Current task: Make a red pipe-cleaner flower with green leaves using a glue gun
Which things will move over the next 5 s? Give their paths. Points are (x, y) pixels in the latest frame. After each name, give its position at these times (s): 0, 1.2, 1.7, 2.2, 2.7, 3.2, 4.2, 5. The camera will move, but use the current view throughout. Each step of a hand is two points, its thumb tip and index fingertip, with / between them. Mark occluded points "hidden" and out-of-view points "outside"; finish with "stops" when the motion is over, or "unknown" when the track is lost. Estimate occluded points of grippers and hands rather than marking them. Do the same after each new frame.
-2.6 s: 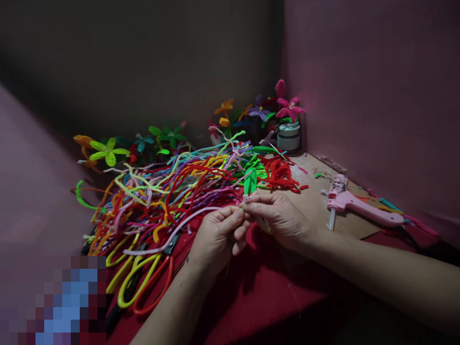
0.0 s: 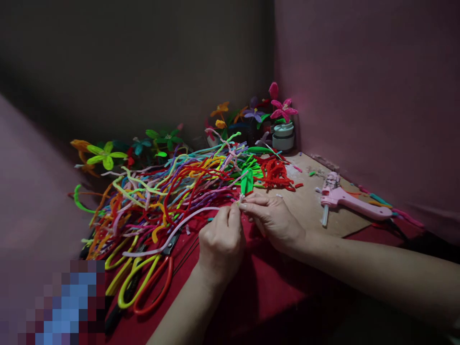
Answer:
left hand: (241, 215)/(244, 208) (240, 209)/(241, 214) (244, 210)/(245, 223) (240, 210)/(240, 219) (243, 209)/(246, 223) (242, 210)/(244, 223) (244, 210)/(246, 218) (238, 210)/(241, 219)

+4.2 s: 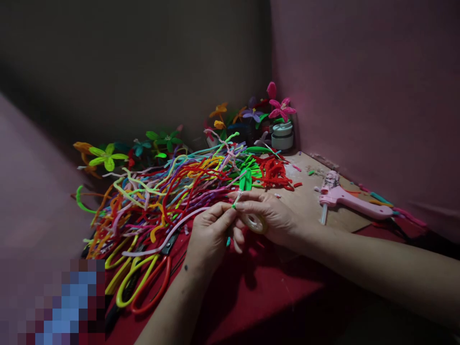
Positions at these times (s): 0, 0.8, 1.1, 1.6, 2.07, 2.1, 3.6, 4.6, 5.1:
left hand: (239, 210)/(241, 218) (234, 210)/(237, 218) (236, 211)/(238, 223) (236, 211)/(241, 222) (237, 212)/(239, 226) (237, 212)/(239, 227) (235, 213)/(238, 210) (235, 209)/(234, 210) (237, 210)/(238, 218)
right hand: (238, 208)/(233, 204) (235, 207)/(234, 211) (236, 206)/(235, 200) (237, 206)/(238, 206) (236, 207)/(229, 205) (235, 208)/(229, 205) (229, 218)/(233, 220) (234, 202)/(236, 205) (234, 206)/(232, 207)

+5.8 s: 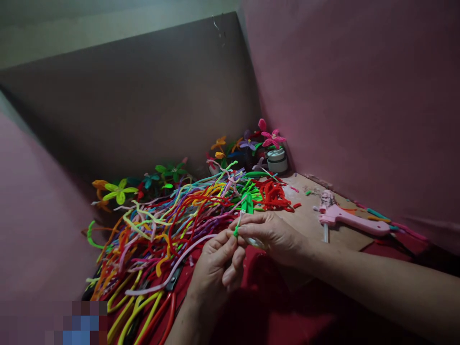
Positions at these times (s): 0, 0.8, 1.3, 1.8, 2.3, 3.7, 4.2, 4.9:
left hand: (237, 235)/(241, 243) (241, 240)/(244, 243) (240, 242)/(246, 240) (236, 239)/(242, 243) (238, 238)/(245, 243) (237, 234)/(234, 234) (235, 234)/(235, 234) (241, 244)/(242, 245)

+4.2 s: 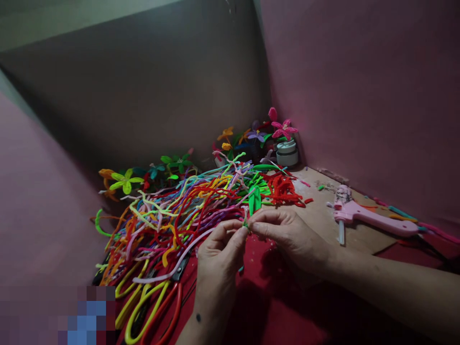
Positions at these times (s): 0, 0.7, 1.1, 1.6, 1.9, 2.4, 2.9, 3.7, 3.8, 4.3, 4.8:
thin green stem with pale pink tip: (245, 225) (248, 230) (249, 234) (248, 229) (248, 231) (248, 232) (248, 234) (247, 229) (246, 230) (249, 232) (247, 237)
left hand: (245, 228)/(244, 227) (251, 238)/(252, 239) (254, 237)/(247, 241) (251, 233)/(255, 245) (251, 234)/(252, 241) (254, 235)/(254, 242) (252, 236)/(254, 248) (253, 238)/(255, 241) (253, 237)/(255, 240) (254, 237)/(256, 250) (254, 238)/(255, 256)
right hand: (252, 226)/(251, 234) (250, 228)/(252, 233) (251, 229)/(253, 235) (252, 227)/(255, 239) (252, 227)/(255, 236) (254, 229)/(253, 243) (251, 234)/(249, 230) (251, 230)/(252, 236) (250, 229)/(252, 238) (251, 235)/(252, 234) (248, 236)/(251, 248)

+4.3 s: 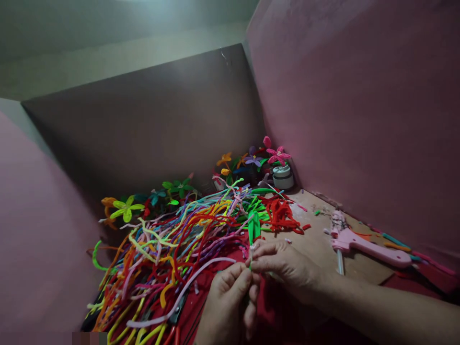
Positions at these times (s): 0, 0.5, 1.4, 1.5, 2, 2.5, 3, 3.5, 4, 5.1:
left hand: (255, 273)/(258, 288) (255, 275)/(257, 296) (253, 270)/(257, 271) (252, 271)/(253, 265) (252, 269)/(258, 288) (252, 268)/(260, 289) (254, 269)/(253, 257) (253, 267)/(256, 270) (253, 273)/(261, 271) (250, 269)/(256, 282)
right hand: (252, 271)/(253, 270) (250, 275)/(253, 288) (248, 262)/(255, 271) (245, 258)/(253, 269) (247, 263)/(248, 275) (251, 263)/(252, 285) (251, 256)/(252, 273) (251, 269)/(249, 280) (252, 266)/(241, 266) (252, 262)/(244, 255)

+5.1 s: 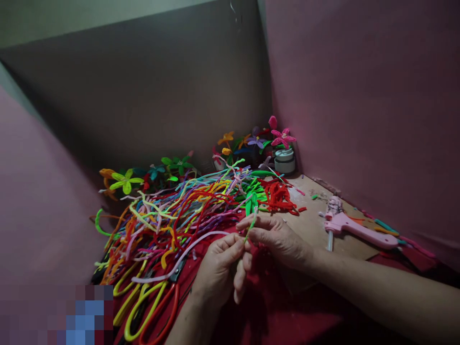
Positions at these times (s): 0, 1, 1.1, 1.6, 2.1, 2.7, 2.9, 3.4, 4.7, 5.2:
thin green stem with pale pink tip: (245, 240) (245, 237) (244, 237) (243, 236) (246, 239) (247, 243) (252, 249) (249, 256) (251, 273) (254, 262)
roll of clear tape: hidden hidden hidden (264, 239) (264, 237) (271, 254) (276, 253) (267, 252) (275, 250) (273, 249)
scissors with red and yellow handles: (167, 291) (167, 291) (167, 291) (167, 291) (167, 291) (167, 291) (167, 291) (167, 291) outside (250, 330)
left hand: (245, 241)/(249, 252) (249, 241)/(247, 247) (246, 240)/(246, 249) (243, 239)/(246, 253) (245, 242)/(250, 251) (253, 245)/(250, 255) (258, 252)/(253, 261) (255, 258)/(252, 259) outside/(186, 341) outside/(266, 315)
right hand: (248, 235)/(240, 229) (249, 225)/(246, 231) (247, 226)/(244, 232) (248, 228)/(250, 240) (249, 231)/(251, 236) (250, 239)/(255, 252) (258, 240)/(265, 259) (252, 246)/(261, 258) (254, 240)/(265, 252) (258, 241)/(264, 246)

